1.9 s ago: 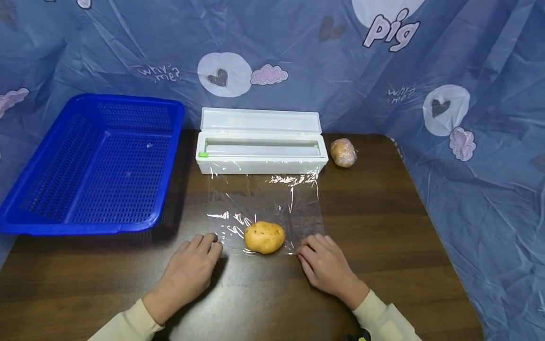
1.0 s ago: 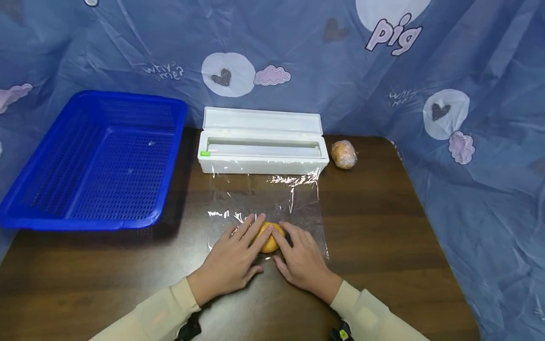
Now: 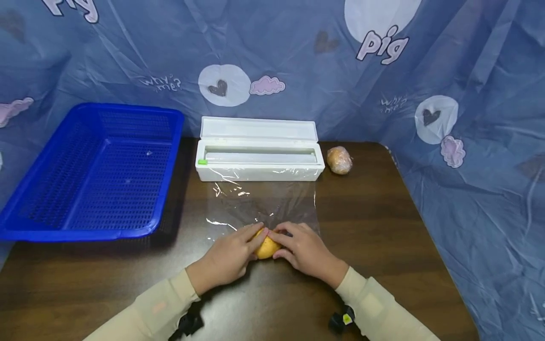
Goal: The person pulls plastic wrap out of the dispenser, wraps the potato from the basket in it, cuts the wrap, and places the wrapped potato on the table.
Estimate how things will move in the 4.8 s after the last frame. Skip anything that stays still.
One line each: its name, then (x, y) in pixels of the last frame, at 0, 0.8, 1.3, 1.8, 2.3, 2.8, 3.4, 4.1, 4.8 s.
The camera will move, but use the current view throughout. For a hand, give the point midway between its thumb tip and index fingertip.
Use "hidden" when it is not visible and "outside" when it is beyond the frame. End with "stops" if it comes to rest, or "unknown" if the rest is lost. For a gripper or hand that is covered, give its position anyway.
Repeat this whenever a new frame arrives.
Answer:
yellow potato: (266, 244) (264, 236) (262, 230) (261, 229) (255, 226) (256, 218) (266, 211) (263, 203) (258, 196)
clear plastic wrap sheet: (263, 214) (262, 212) (262, 210) (263, 210) (262, 208) (260, 205) (264, 202) (263, 200) (258, 195)
left hand: (261, 239) (261, 226) (260, 221) (260, 220) (260, 215) (249, 204) (262, 214) (259, 203) (233, 178)
right hand: (267, 240) (268, 228) (276, 217) unknown

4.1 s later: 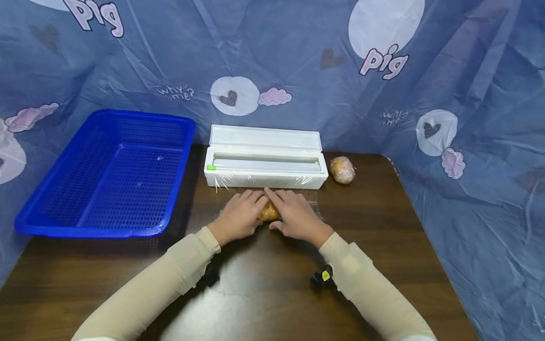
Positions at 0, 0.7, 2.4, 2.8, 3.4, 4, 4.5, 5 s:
yellow potato: (268, 208) (263, 201) (264, 204) (261, 204) (270, 204) (269, 213) (265, 228) (261, 229)
clear plastic wrap sheet: (268, 205) (263, 200) (266, 203) (262, 202) (270, 202) (269, 211) (265, 229) (261, 229)
green sliding cutter tab: (210, 168) (209, 167) (324, 172) stops
left hand: (264, 208) (240, 183) (216, 174) (239, 174) (265, 202) (264, 211) (264, 225) (260, 223)
right hand: (266, 204) (262, 193) unknown

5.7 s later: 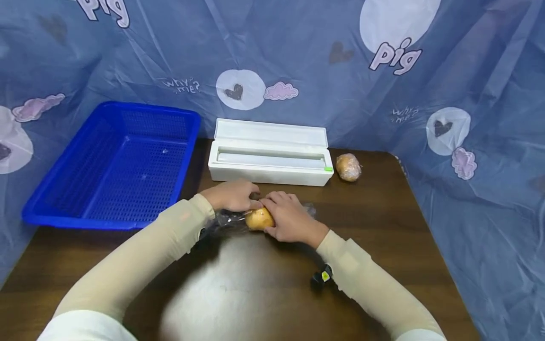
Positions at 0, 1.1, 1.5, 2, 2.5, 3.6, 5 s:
yellow potato: (261, 219) (263, 212) (261, 214) (265, 230) stops
clear plastic wrap sheet: (261, 219) (263, 212) (261, 214) (267, 230) (268, 230) (262, 231) (262, 220)
left hand: (260, 199) (250, 206) (247, 213) (245, 232) (245, 231) (251, 241) (264, 223)
right hand: (260, 212) (261, 204) (269, 215) (286, 238) (295, 219) (274, 223) (265, 224)

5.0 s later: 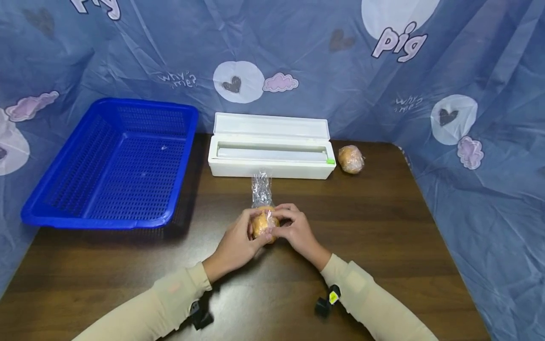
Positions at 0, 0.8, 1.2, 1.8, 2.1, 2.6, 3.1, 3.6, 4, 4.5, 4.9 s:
left hand: (265, 220) (253, 205) (263, 212) (265, 209) (264, 207) (265, 209) (264, 207) (263, 209) (260, 203) stops
right hand: (267, 220) (267, 207) (261, 208) (260, 206) (259, 207) (260, 206) (261, 209) (257, 225) stops

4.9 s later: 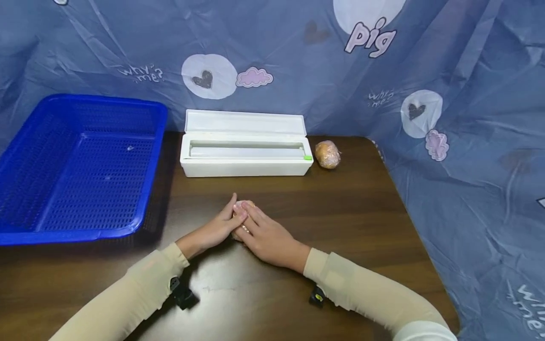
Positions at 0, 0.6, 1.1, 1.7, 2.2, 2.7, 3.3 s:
yellow potato: (243, 219) (247, 218) (250, 217) (315, 169) (353, 153) (350, 158) hidden
clear plastic wrap sheet: (243, 219) (247, 218) (250, 217) (315, 169) (353, 153) (350, 158) hidden
left hand: (240, 200) (238, 199) (239, 200) (241, 203) (239, 217) (227, 226) unknown
right hand: (237, 228) (243, 223) (245, 213) (310, 169) (347, 151) (345, 156) unknown

